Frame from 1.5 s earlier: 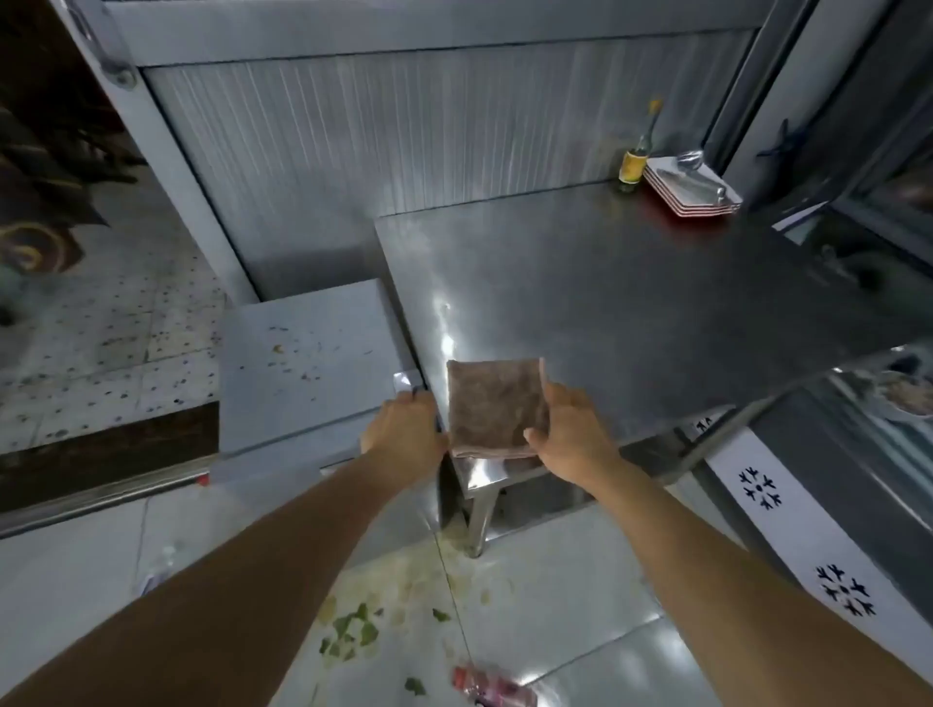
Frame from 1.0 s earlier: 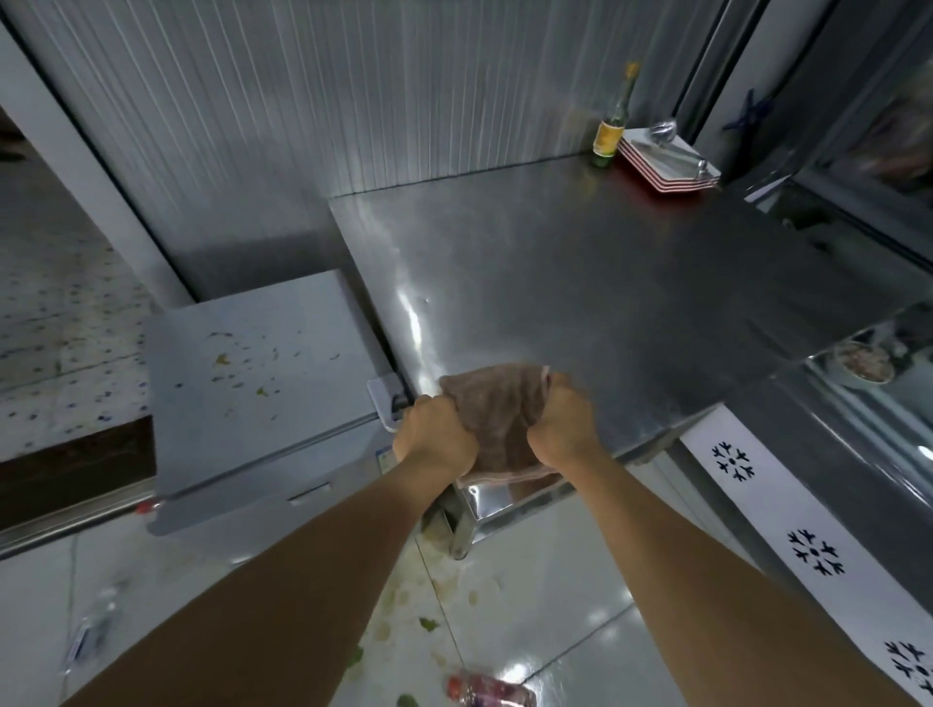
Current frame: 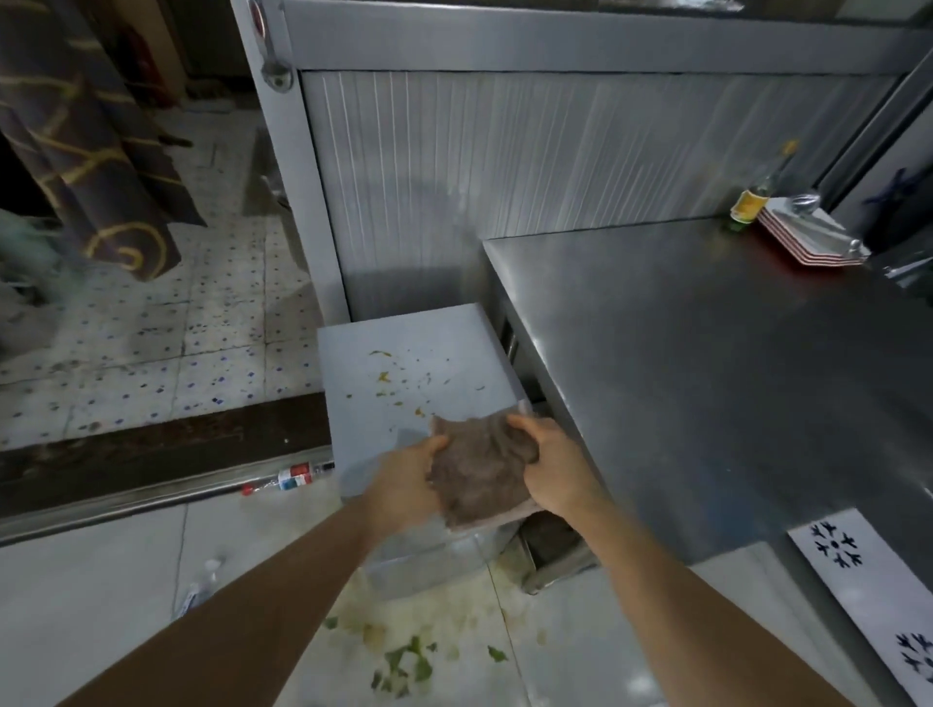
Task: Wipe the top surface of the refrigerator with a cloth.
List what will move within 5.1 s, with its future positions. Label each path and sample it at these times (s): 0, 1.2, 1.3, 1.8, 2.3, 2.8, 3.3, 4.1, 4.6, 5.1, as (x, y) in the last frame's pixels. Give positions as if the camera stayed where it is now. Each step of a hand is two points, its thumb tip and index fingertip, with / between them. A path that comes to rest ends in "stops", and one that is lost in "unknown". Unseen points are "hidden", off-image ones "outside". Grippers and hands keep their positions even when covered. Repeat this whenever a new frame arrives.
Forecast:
brown cloth: (481, 468) (472, 347) (472, 349) (487, 382) (460, 325) (440, 325) (440, 327) (353, 387) (461, 342) (471, 385)
left hand: (449, 493)/(450, 431) (411, 353)/(423, 333) (412, 353)/(423, 333) (398, 339)/(412, 323) (394, 345)/(409, 327) (317, 365)/(335, 349) (318, 366)/(337, 349) (286, 361)/(300, 343) (328, 370)/(347, 347) (342, 388)/(368, 359)
right hand: (527, 455)/(503, 413) (450, 353)/(458, 328) (449, 356)/(458, 330) (468, 379)/(474, 360) (449, 310)/(452, 303) (425, 314)/(429, 308) (423, 327)/(427, 302) (324, 418)/(318, 383) (435, 334)/(452, 312) (449, 377)/(463, 354)

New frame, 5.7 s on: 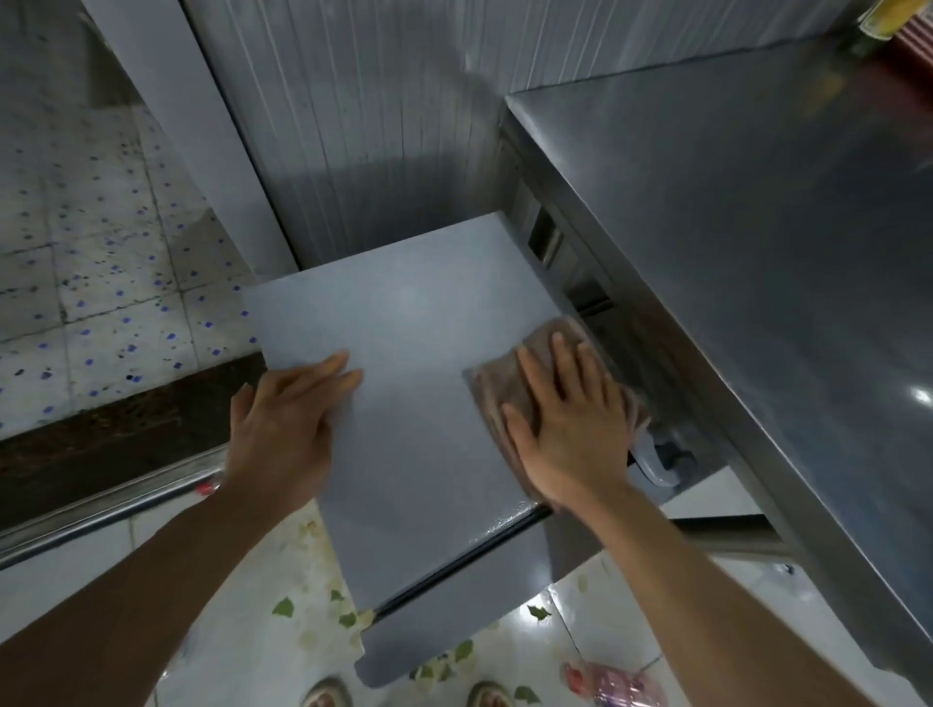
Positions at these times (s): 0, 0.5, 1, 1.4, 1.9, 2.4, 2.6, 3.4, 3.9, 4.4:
brown cloth: (548, 399) (543, 417) (489, 431) (400, 437) (343, 416) (491, 430) (559, 441) (613, 456) (638, 496) (569, 499)
left hand: (318, 414)/(355, 374) (319, 410)/(356, 368) (266, 408)/(310, 370) (266, 417)/(294, 363) (233, 419)/(236, 358) (309, 466)/(328, 437) (337, 473)/(357, 430) (454, 459)/(471, 424) (376, 542)/(427, 483) (368, 570)/(371, 515)
right hand: (510, 398)/(531, 343) (488, 409)/(539, 352) (428, 429)/(464, 366) (340, 449)/(371, 383) (294, 462)/(289, 368) (439, 428)/(470, 364) (517, 436)/(548, 382) (574, 444)/(598, 397) (626, 504)/(631, 447) (513, 504)/(547, 430)

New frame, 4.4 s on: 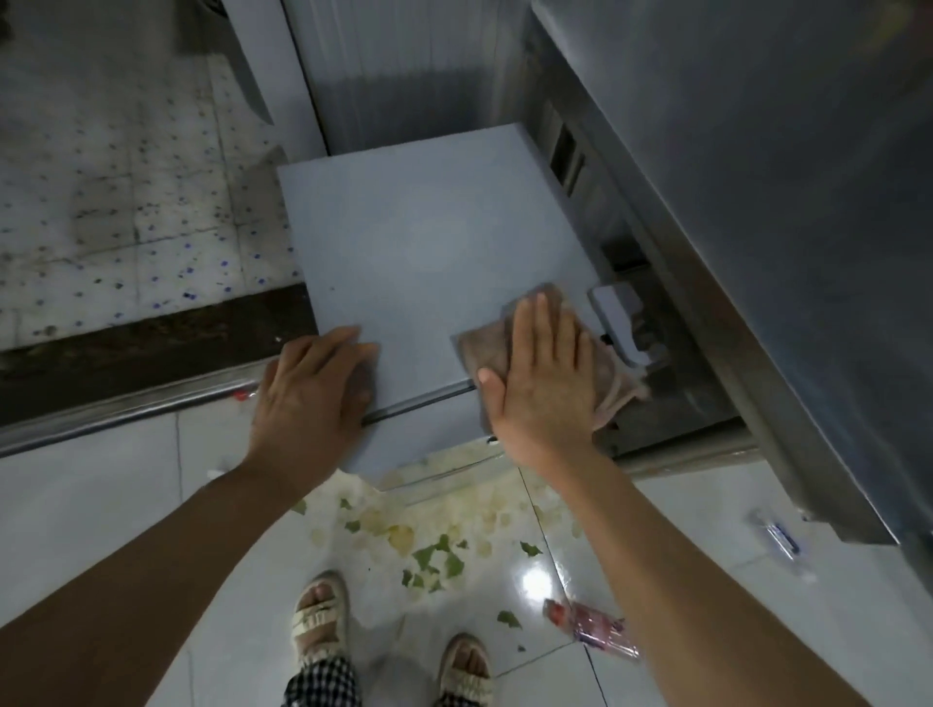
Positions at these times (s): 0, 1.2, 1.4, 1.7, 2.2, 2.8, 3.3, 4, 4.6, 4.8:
brown cloth: (542, 361) (391, 420) (456, 412) (572, 370) (563, 306) (548, 263) (489, 171) (328, 237) (360, 331) (386, 385)
left hand: (357, 396)/(364, 352) (272, 416)/(288, 355) (329, 404)/(349, 348) (411, 371)/(439, 321) (433, 343)/(443, 306) (398, 218)/(399, 185) (387, 197)/(392, 184) (221, 221)/(228, 176) (273, 293)/(277, 236) (302, 333)/(308, 271)
right hand: (490, 358)/(530, 300) (336, 474)/(322, 405) (426, 458)/(425, 388) (560, 380)/(566, 326) (514, 283)/(539, 233) (502, 242)/(543, 198) (461, 145)/(478, 120) (267, 209)/(269, 190) (308, 353)/(290, 290) (330, 418)/(322, 358)

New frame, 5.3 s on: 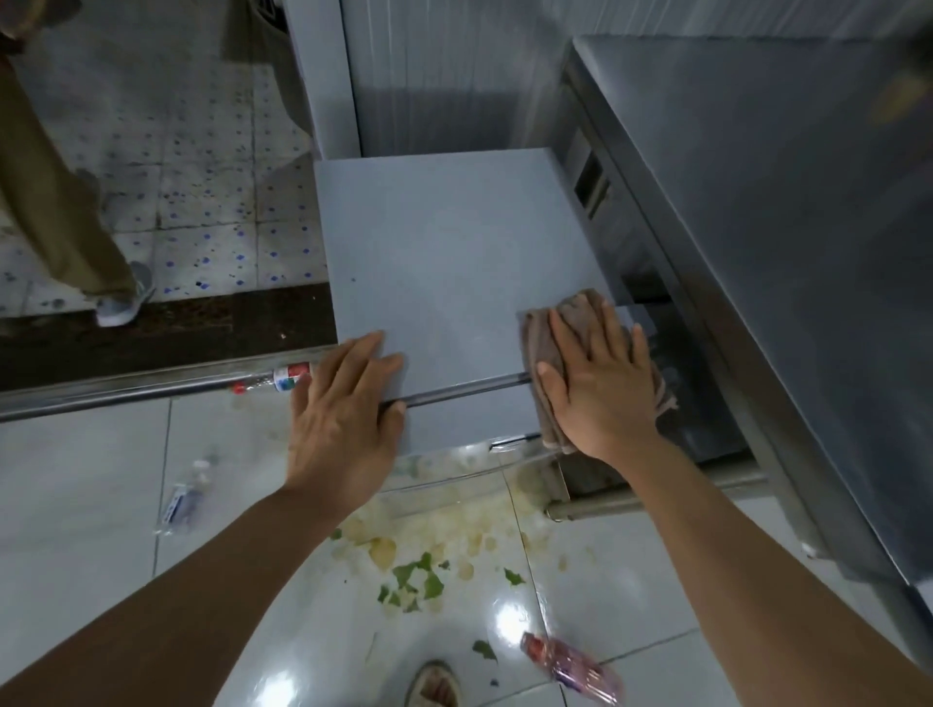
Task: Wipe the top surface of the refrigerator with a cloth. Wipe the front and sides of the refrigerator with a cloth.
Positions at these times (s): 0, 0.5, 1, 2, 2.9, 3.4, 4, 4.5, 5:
brown cloth: (586, 364) (526, 416) (533, 420) (640, 399) (553, 430) (383, 437) (416, 466) (578, 436) (588, 426)
left hand: (397, 406)/(396, 362) (393, 435)/(412, 395) (403, 433)/(419, 415) (374, 475)/(385, 431) (344, 474)/(353, 461) (296, 500)/(285, 494) (354, 500)/(353, 488) (388, 476)/(367, 461) (391, 485)/(382, 463)
right hand: (542, 356)/(557, 301) (507, 429)/(503, 371) (517, 421)/(521, 373) (612, 398)/(687, 390) (527, 434)/(562, 417) (360, 451)/(337, 426) (400, 471)/(392, 456) (558, 435)/(602, 422) (574, 424)/(622, 421)

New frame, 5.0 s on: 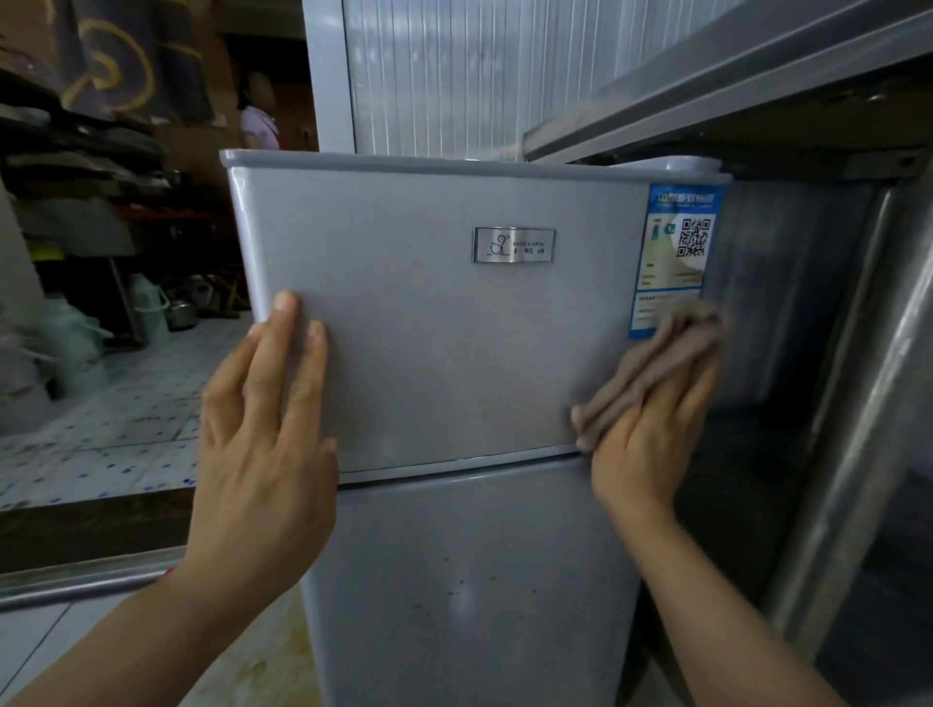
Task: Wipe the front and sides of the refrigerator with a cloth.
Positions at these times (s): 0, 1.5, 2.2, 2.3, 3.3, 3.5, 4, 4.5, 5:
brown cloth: (653, 370) (484, 350) (338, 479) (409, 477) (661, 431) (664, 467) (629, 451) (524, 513) (452, 611)
left hand: (321, 436)/(304, 323) (236, 508)/(221, 388) (218, 558)/(211, 452) (248, 548)/(240, 439) (315, 525)/(296, 438) (310, 545)/(289, 491) (316, 555)/(299, 528) (318, 582)/(310, 543) (318, 596)/(311, 574)
right hand: (630, 375)/(698, 335) (419, 371)/(456, 291) (311, 511)/(274, 463) (399, 494)/(357, 457) (641, 444)/(674, 391) (635, 479)/(681, 436) (608, 464)/(655, 424) (463, 539)/(483, 478) (439, 628)/(391, 601)

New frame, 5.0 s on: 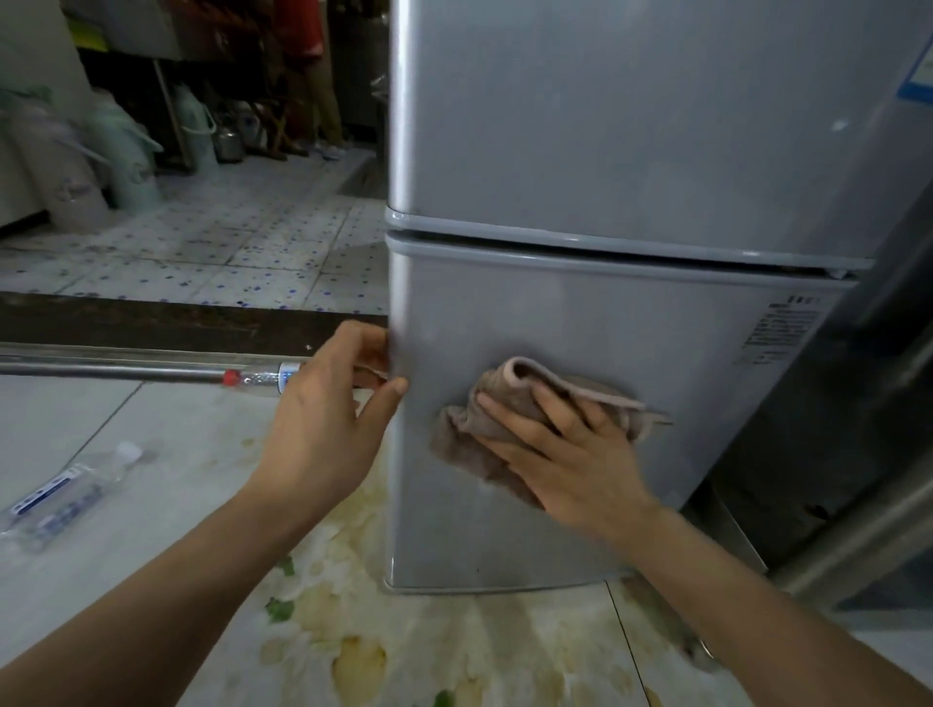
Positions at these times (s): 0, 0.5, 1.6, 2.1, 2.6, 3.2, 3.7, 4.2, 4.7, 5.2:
brown cloth: (532, 426) (456, 407) (497, 391) (554, 452) (652, 449) (735, 416) (676, 537) (625, 603) (662, 623) (716, 458)
left hand: (402, 376)/(399, 351) (332, 447)/(322, 362) (388, 477)/(369, 402) (404, 434)/(389, 422) (404, 436)/(391, 427) (409, 439)/(396, 423) (406, 434)/(396, 421) (631, 548)/(616, 507) (624, 598)/(635, 556) (476, 493)/(437, 449)
right hand: (511, 442)/(473, 401) (435, 438)/(383, 398) (509, 402)/(471, 359) (560, 471)/(546, 419) (614, 452)/(688, 435) (718, 416)/(746, 409) (675, 499)/(699, 497) (624, 632)/(612, 506) (665, 622)/(687, 629) (715, 451)/(702, 454)

